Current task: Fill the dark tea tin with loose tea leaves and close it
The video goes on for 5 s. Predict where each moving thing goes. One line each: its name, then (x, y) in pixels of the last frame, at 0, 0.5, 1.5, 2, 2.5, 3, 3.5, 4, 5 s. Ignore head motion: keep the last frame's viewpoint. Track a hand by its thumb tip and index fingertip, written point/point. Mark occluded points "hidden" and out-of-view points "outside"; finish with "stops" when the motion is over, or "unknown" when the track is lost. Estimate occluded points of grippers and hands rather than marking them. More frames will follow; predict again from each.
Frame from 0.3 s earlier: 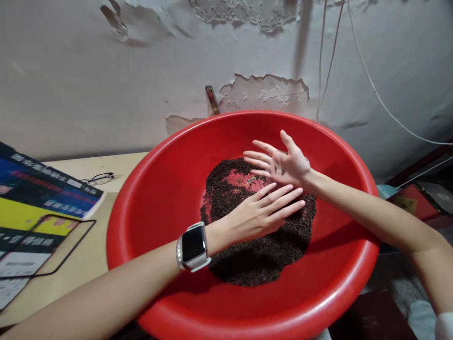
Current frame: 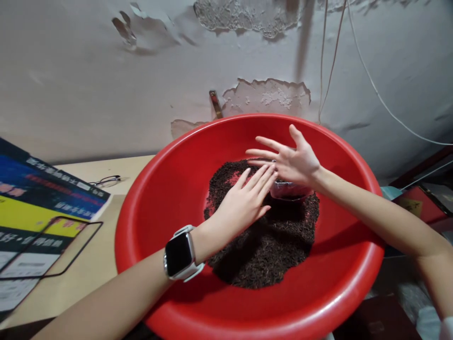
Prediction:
clear plastic liner bag: (290, 189) (290, 189) (291, 179) (296, 164) (286, 160) (287, 157) (290, 159) (288, 159) (287, 157)
left hand: (266, 204)/(276, 177) (260, 221)/(267, 223) (267, 164)/(270, 180) (277, 153)/(274, 155) (261, 146)/(252, 153) (262, 157)/(260, 164) (276, 172)/(276, 157) (271, 161)/(263, 170) (240, 137)/(241, 137)
right hand: (272, 139)/(253, 140) (291, 124)/(264, 123) (294, 156)/(296, 166) (293, 146)/(305, 146) (293, 157)/(299, 152) (309, 142)/(307, 137) (296, 162)/(296, 150) (305, 157)/(307, 165) (312, 131)/(310, 133)

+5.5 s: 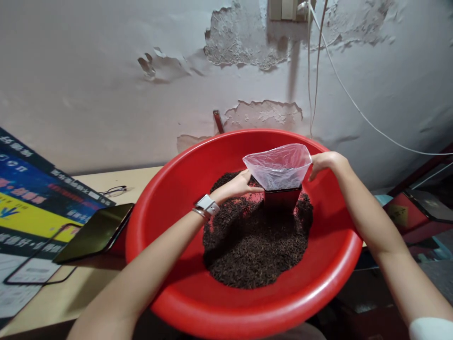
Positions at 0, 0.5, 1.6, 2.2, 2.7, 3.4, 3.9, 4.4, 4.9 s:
clear plastic liner bag: (279, 167) (267, 173) (272, 173) (284, 171) (290, 176) (292, 178) (287, 177) (282, 178) hidden
dark tin lid with gold inside: hidden hidden hidden hidden hidden hidden (353, 244) (338, 156) (281, 173)
left hand: (264, 190)/(264, 170) (279, 195)/(278, 176) unknown
right hand: (310, 180)/(296, 167) (272, 190)/(264, 163) (287, 172)/(264, 176) (286, 170)/(286, 172) (295, 154)/(297, 159) (359, 221)/(356, 216) (357, 259)/(354, 258) (345, 155)/(358, 164) (291, 167)/(303, 174)

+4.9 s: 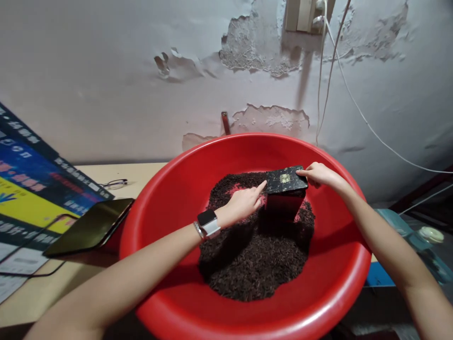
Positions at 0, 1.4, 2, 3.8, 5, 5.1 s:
dark tea tin: (285, 200) (285, 200) (285, 200) hidden (391, 257) (391, 257)
dark tin lid with gold inside: (286, 179) (284, 181) (284, 182) hidden (392, 245) (392, 245)
left hand: (259, 197)/(263, 181) (263, 206)/(259, 207) (265, 208)/(263, 207) (254, 226)/(256, 217) (257, 218)/(257, 210) (260, 215)/(259, 208)
right hand: (297, 174)/(309, 182) (288, 197)/(278, 177) (287, 203)/(282, 175) unknown

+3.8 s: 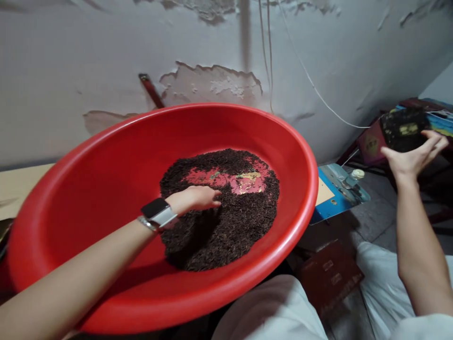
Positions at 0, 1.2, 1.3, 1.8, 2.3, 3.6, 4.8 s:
dark tea tin: outside outside outside outside outside (250, 166) (247, 178)
dark tin lid with gold inside: outside outside outside outside outside (249, 148) (246, 153)
left hand: (219, 204)/(221, 195) (220, 195)/(220, 189) (223, 192)/(221, 186) unknown

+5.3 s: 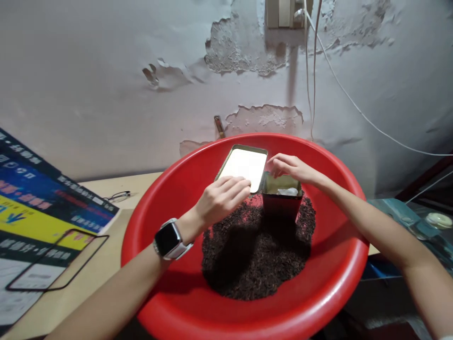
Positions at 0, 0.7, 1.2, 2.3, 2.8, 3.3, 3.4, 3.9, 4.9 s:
dark tea tin: (282, 199) (282, 199) (279, 199) (275, 210) (277, 210) (280, 210) (279, 209) (279, 207) (271, 192)
dark tin lid with gold inside: (242, 169) (264, 165) (300, 149) hidden hidden hidden hidden hidden hidden
left hand: (244, 189)/(250, 192) (252, 198)/(267, 197) (262, 209)/(268, 200) (264, 219)/(262, 220) unknown
right hand: (273, 161)/(269, 167) (282, 148)/(289, 159) (312, 151)/(309, 151) (355, 231)/(358, 237) unknown

